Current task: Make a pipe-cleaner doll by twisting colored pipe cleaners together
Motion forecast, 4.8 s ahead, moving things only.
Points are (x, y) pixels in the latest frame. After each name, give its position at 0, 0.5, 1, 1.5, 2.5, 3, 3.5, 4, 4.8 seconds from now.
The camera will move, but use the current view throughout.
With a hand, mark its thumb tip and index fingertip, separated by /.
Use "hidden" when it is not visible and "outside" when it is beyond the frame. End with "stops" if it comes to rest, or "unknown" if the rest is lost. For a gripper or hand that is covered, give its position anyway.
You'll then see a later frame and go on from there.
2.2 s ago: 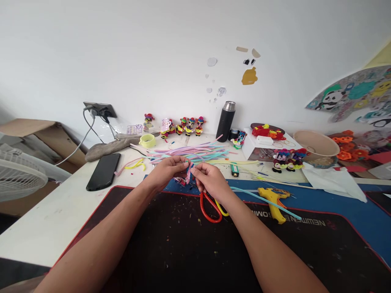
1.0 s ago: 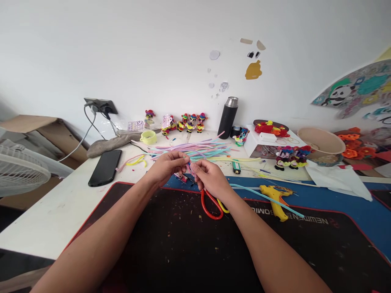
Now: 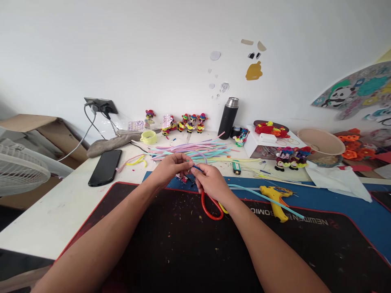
pink and blue pipe-cleaner piece: (194, 167) (189, 164) (188, 161) (188, 161) (191, 161) (190, 164) stops
left hand: (195, 164)/(192, 164) (193, 164)/(193, 166) (189, 157)/(186, 159) (189, 157)/(186, 159) (191, 161)/(193, 162) (189, 168)/(188, 173) (188, 162)/(193, 158) (190, 160)/(187, 165) (190, 160)/(192, 164)

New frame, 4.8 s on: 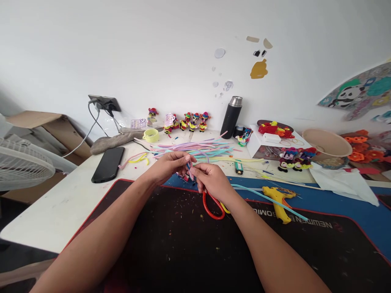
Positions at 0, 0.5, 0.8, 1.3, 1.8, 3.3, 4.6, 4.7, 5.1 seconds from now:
left hand: (192, 158)/(194, 163) (194, 159)/(194, 163) (196, 161)/(196, 166) (196, 164)/(195, 165) (196, 165)/(194, 164) (195, 164)/(192, 167) (195, 161)/(192, 164) (194, 162)/(192, 165) (189, 168)/(193, 171)
right hand: (190, 168)/(192, 178) (189, 167)/(192, 175) (191, 165)/(194, 176) (194, 165)/(195, 175) (195, 170)/(195, 179) (193, 165)/(194, 175) (196, 164)/(194, 168) (195, 167)/(193, 170) (191, 174)/(193, 179)

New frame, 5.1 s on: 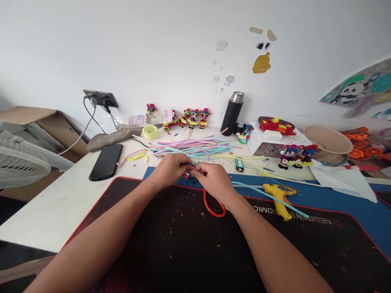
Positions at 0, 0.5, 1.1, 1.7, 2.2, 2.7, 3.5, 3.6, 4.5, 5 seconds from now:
pink and blue pipe-cleaner piece: (192, 164) (193, 159) (192, 159) (192, 156) (192, 155) (193, 156) (194, 156) (194, 156) (194, 157) (193, 159)
left hand: (190, 166)/(193, 169) (199, 164)/(195, 165) (199, 164)/(195, 167) (196, 157)/(194, 163) (193, 154)/(192, 159) (198, 160)/(196, 165) (199, 158)/(196, 163) (199, 159)/(196, 163) (197, 161)/(195, 166) (197, 165)/(197, 166)
right hand: (192, 171)/(194, 177) (193, 161)/(200, 170) (194, 161)/(197, 169) (197, 158)/(198, 168) (195, 162)/(196, 164) (194, 161)/(196, 169) (195, 158)/(195, 168) (195, 158)/(195, 168) (195, 160)/(196, 172) (195, 162)/(194, 174)

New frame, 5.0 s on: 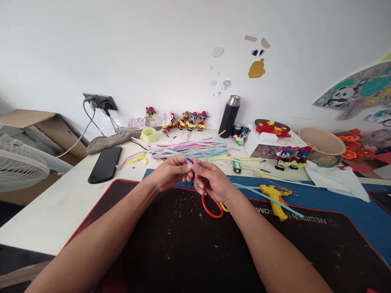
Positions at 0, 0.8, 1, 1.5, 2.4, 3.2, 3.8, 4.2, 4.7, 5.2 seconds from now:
left hand: (194, 166)/(195, 168) (194, 159)/(191, 158) (193, 159)/(190, 157) (196, 160)/(192, 159) (198, 162)/(195, 163) (200, 163)/(196, 164) (196, 162)/(194, 165) (196, 158)/(192, 161) (196, 159)/(193, 163) (196, 161)/(193, 165)
right hand: (193, 164)/(192, 176) (200, 156)/(195, 169) (198, 158)/(192, 169) (196, 158)/(192, 169) (197, 159)/(195, 169) (198, 157)/(197, 170) (195, 161)/(197, 173) (192, 162)/(194, 170) stops

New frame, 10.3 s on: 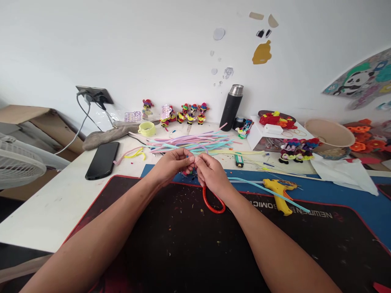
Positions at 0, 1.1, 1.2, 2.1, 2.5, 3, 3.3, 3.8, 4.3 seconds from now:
small green pipe-cleaner piece: (191, 170) (191, 170) (191, 170) (191, 170) (191, 170) (192, 163) (191, 148) (189, 148) (191, 151)
left hand: (199, 158)/(193, 160) (194, 153)/(186, 160) (194, 154)/(185, 163) (194, 158)/(195, 155) (192, 158)/(189, 159) (193, 163)/(188, 168) (191, 148)/(186, 151) (193, 152)/(189, 151) (194, 153)/(190, 155)

